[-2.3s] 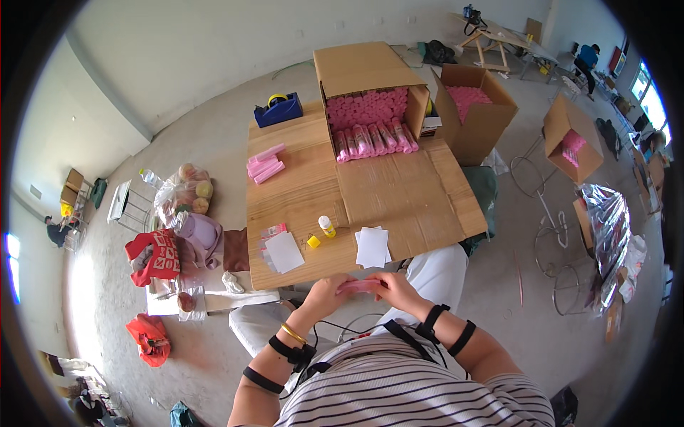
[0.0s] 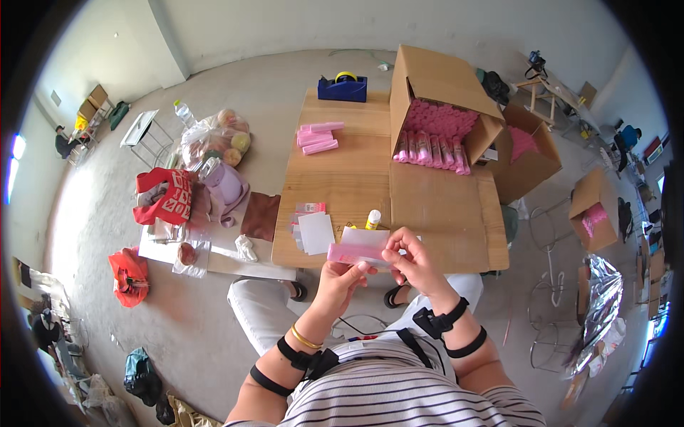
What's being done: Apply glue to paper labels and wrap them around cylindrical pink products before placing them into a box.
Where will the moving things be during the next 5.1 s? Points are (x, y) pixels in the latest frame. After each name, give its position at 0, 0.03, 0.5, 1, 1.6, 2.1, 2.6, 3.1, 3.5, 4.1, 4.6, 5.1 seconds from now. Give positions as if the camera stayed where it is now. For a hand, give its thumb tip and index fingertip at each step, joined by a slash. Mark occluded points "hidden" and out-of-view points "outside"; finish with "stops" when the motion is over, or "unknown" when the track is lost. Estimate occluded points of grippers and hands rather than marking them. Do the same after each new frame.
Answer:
pink roll: (359, 255) (359, 254) (315, 233) (228, 240) (303, 187) (305, 245) (317, 287) (443, 292) (433, 303) (429, 301) (426, 304) (421, 304)
paper label: (364, 243) (365, 243) (317, 224) (226, 231) (306, 174) (308, 235) (315, 280) (448, 288) (437, 303) (436, 303) (432, 308) (426, 310)
left hand: (366, 264)/(369, 254) (364, 264)/(367, 254) (311, 241)/(313, 239) (214, 246)/(221, 243) (291, 184)/(296, 178) (290, 246)/(295, 241) (307, 295)/(304, 285) (435, 296)/(436, 280) (418, 310)/(410, 290) (415, 298)/(410, 287) (416, 303)/(410, 297) (401, 302)/(403, 296)
right hand: (386, 251)/(393, 251) (385, 251)/(392, 251) (413, 232)/(409, 232) (425, 378)/(422, 382) (391, 400)/(387, 403) (406, 420)/(402, 422) (509, 275)/(500, 274) (465, 317)/(454, 266) (453, 315)/(450, 294) (447, 308)/(445, 293) (444, 304)/(438, 297) (440, 304)/(433, 298)

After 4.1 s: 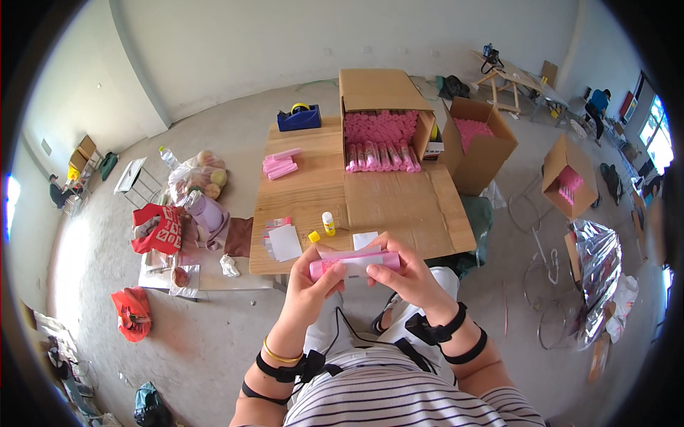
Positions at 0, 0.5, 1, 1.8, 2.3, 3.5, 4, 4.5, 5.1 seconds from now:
pink roll: (355, 265) (354, 268) (352, 271) (348, 275) (343, 278) (347, 288) (347, 286) (352, 277) (350, 277)
paper label: (355, 262) (354, 268) (352, 272) (350, 276) (347, 281) (353, 289) (352, 286) (351, 278) (348, 278)
left hand: (340, 262)/(338, 256) (343, 268)/(340, 264) (333, 270)/(335, 266) (332, 272)/(332, 267) (333, 276)/(332, 272) (343, 291)/(338, 287) (345, 295)/(337, 284) (342, 286)/(336, 271) (334, 280)/(330, 270)
right hand: (370, 268)/(369, 256) (369, 266)/(364, 261) (368, 268)/(361, 264) (369, 271)/(356, 266) (369, 278)/(354, 273) (382, 284)/(361, 284) (381, 284)/(362, 280) (367, 283)/(358, 268) (364, 290)/(360, 266)

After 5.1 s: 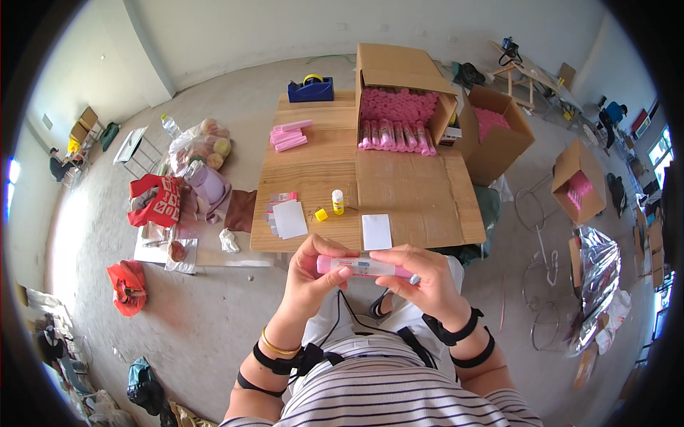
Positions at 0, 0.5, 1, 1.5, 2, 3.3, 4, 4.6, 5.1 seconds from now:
pink roll: (366, 267) (363, 273) (357, 263) (317, 238) (307, 231) (331, 244) (293, 219) (285, 214) (342, 205)
paper label: (363, 267) (363, 273) (357, 262) (317, 237) (307, 230) (330, 243) (293, 218) (285, 214) (342, 203)
yellow and white glue stick: (338, 202) (338, 202) (338, 202) (338, 202) (342, 194) (400, 194) (360, 197) (344, 209) (345, 208)
left hand: (349, 268)/(344, 257) (350, 273)/(333, 233) (341, 257)/(301, 212) (299, 226)/(324, 236) (297, 224)/(316, 230) (316, 233)/(348, 234) (280, 215)/(300, 213) (273, 213)/(291, 206) (339, 207)/(348, 199)
right hand: (380, 282)/(377, 256) (376, 289)/(376, 267) (365, 280)/(380, 259) (349, 227)/(360, 221) (335, 211)/(337, 206) (376, 210)/(377, 188) (354, 207)/(360, 200) (348, 220)/(351, 210) (388, 164)/(373, 166)

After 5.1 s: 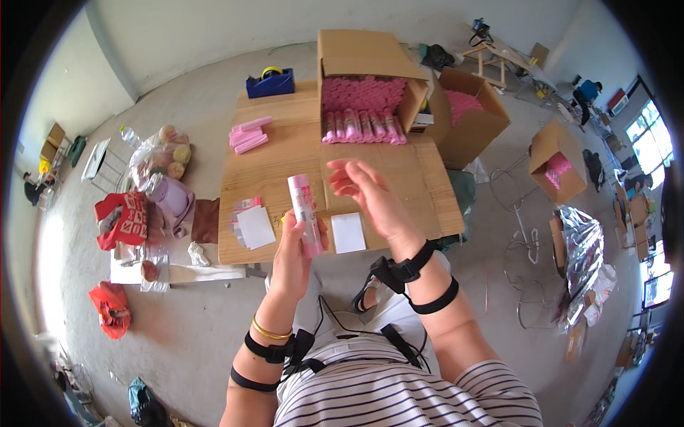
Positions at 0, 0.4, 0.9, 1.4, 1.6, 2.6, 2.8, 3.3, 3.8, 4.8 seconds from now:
pink roll: (306, 216) (385, 167) (421, 177) (427, 176) (430, 156) (349, 152) (315, 184) (425, 93) (429, 87) (449, 112)
paper label: (306, 213) (384, 171) (421, 177) (427, 179) (428, 158) hidden hidden (426, 95) (430, 89) (449, 113)
left hand: (302, 219)/(312, 207) (378, 195)/(371, 181) (286, 133)/(290, 133) (190, 123)/(203, 121) (370, 221)/(356, 208) (454, 273)/(453, 261) (450, 254)/(441, 244) (457, 281)/(455, 274) (462, 298)/(449, 282) (438, 300)/(441, 290)
right hand: (353, 166)/(336, 168) (386, 155)/(357, 169) (433, 145)/(411, 156) (434, 144)/(413, 154) (441, 128)/(421, 135) (355, 149)/(363, 141) (335, 173)/(336, 167) (413, 95)/(428, 100) (425, 90)/(441, 91) (457, 84)/(446, 93)

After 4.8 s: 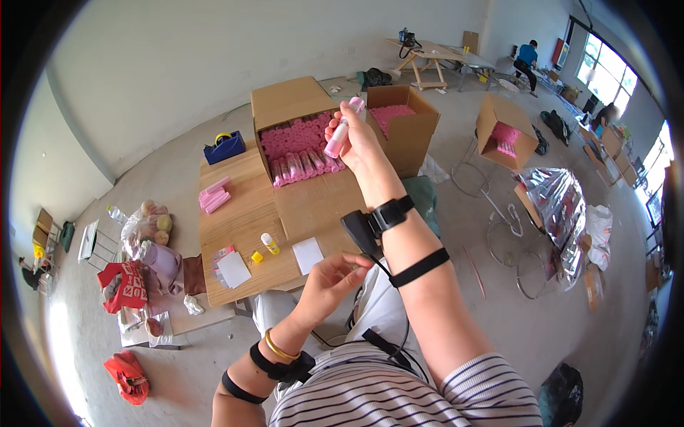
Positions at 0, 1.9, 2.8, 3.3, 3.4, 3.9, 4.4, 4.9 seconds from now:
pink roll: (343, 128) (282, 251) (509, 206) (332, 179) (340, 186) (311, 161) stops
paper label: (343, 129) (282, 249) (514, 208) (332, 179) (339, 185) (311, 161) stops
pink roll: (218, 203) (218, 203) (218, 203) (218, 203) (218, 203) (219, 203) (221, 208) (241, 221)
left hand: (371, 281)/(376, 274) (267, 277)/(288, 260) (229, 275)/(231, 267) (209, 232)/(208, 230) (210, 226)/(207, 223) (219, 222)/(212, 211) (223, 221)/(218, 220) (269, 245)/(264, 236)
right hand: (342, 104)/(337, 114) (269, 285)/(265, 224) (442, 186)/(440, 157) (325, 184)/(329, 177) (331, 186)/(335, 180) (306, 165)/(309, 161) (322, 214)/(320, 218) (262, 240)/(261, 223)

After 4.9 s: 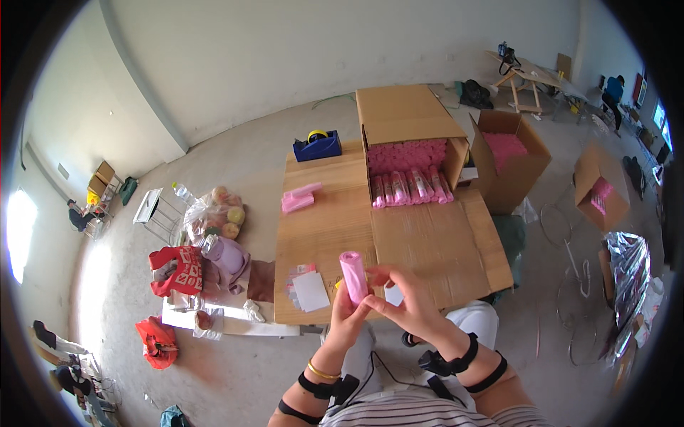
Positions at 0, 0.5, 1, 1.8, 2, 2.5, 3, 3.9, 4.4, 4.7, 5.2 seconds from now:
pink roll: (354, 278) (390, 339) (413, 342) (416, 292) (415, 290) (418, 286) (413, 289) (415, 340) (401, 358) (391, 364) (398, 360)
paper label: (393, 294) (393, 294) (393, 294) (393, 294) (398, 294) (398, 292) (407, 300) (413, 323) (403, 337) (391, 345) (394, 341)
left hand: (372, 295)/(366, 280) (391, 328)/(379, 315) (405, 344)/(397, 335) (381, 313)/(386, 315) (386, 304)/(389, 312) (388, 297)/(388, 297) (393, 299)/(396, 293) (378, 330)/(401, 313) (386, 338)/(392, 328) (384, 340)/(386, 331) (381, 343)/(382, 328)
right hand: (370, 297)/(371, 272) (404, 330)/(419, 319) (421, 337)/(419, 326) (429, 294)/(424, 294) (429, 294)/(423, 293) (430, 292)/(423, 292) (426, 298)/(423, 287) (436, 334)/(434, 324) (426, 350)/(425, 343) (419, 355)/(416, 338) (422, 333)/(414, 325)

